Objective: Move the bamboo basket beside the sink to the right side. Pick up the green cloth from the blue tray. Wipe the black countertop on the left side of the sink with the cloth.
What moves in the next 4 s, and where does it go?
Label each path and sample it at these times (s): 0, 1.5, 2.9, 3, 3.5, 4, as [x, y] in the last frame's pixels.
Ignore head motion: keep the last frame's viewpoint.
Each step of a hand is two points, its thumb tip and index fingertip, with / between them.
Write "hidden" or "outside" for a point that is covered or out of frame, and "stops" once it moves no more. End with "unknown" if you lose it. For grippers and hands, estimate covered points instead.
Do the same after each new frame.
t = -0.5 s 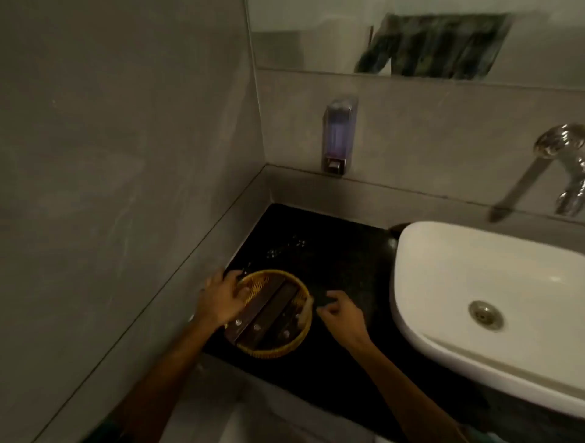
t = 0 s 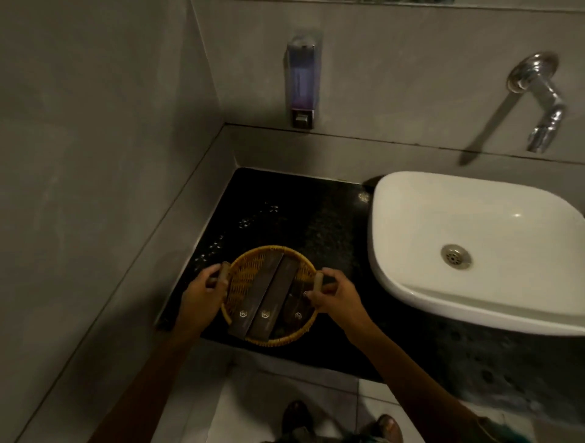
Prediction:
round bamboo basket: [270, 296] [357, 331] stops
green cloth: hidden outside [318, 251] [273, 265] [232, 288] [227, 239]
left hand: [231, 272]/[226, 267] outside [308, 245]/[302, 239] [259, 268]/[252, 257] [248, 293]/[218, 268] [242, 233]/[227, 220]
right hand: [312, 296]/[326, 274] outside [324, 246]/[336, 234] [275, 267]/[286, 255] [322, 228]/[341, 220] [321, 230]/[342, 220]

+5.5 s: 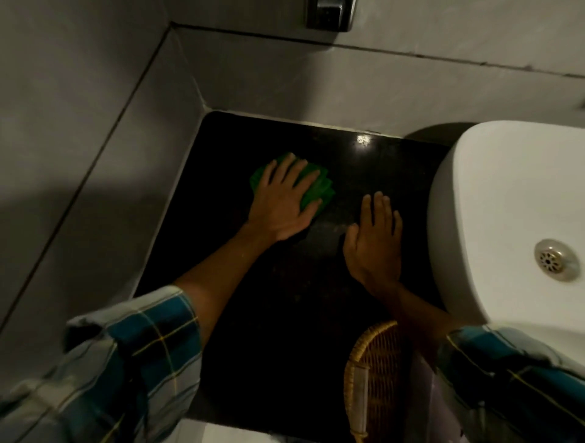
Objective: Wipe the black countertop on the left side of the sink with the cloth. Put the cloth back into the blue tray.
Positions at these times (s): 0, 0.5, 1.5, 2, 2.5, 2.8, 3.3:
green cloth: [294, 185] [227, 216] [282, 290] [278, 331] [518, 345] outside outside
left hand: [314, 201]/[310, 175] [236, 215]/[222, 190] [316, 315]/[298, 273] [268, 323]/[259, 310] [512, 339]/[487, 290] outside outside
right hand: [353, 226]/[371, 198] [353, 228]/[371, 199] [334, 290]/[323, 268] [282, 327]/[295, 307] outside/[538, 294] outside outside

